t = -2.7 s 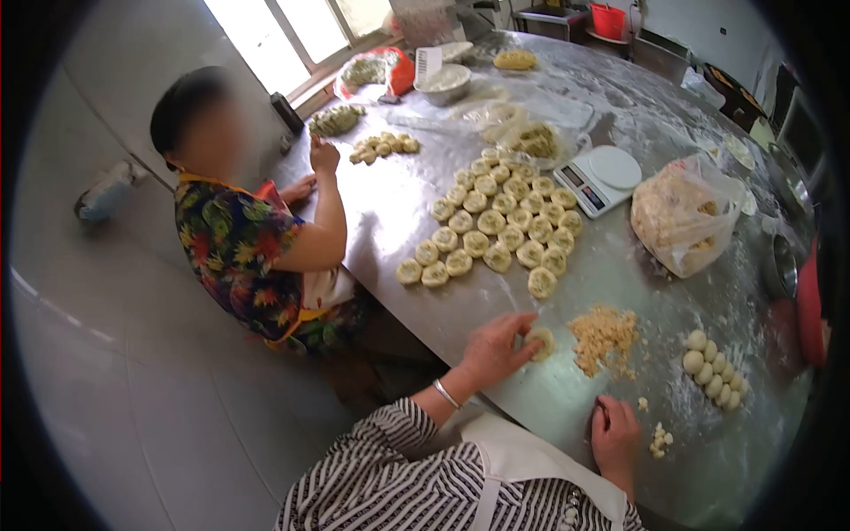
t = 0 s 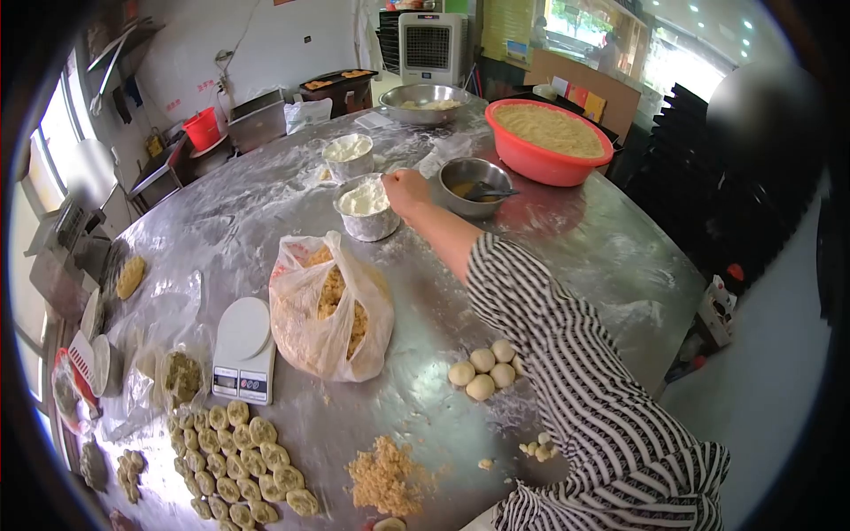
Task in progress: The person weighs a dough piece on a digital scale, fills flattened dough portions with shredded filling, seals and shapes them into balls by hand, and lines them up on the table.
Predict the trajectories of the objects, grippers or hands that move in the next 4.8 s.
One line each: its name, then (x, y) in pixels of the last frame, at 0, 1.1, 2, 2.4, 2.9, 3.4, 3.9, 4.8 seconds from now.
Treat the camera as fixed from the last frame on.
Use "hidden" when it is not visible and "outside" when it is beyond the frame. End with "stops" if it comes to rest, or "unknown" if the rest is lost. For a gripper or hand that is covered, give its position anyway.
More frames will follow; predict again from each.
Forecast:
flattened dough round: (389, 524) (389, 524) (387, 528) (383, 526) (384, 518) (400, 510) (389, 513) (423, 520)

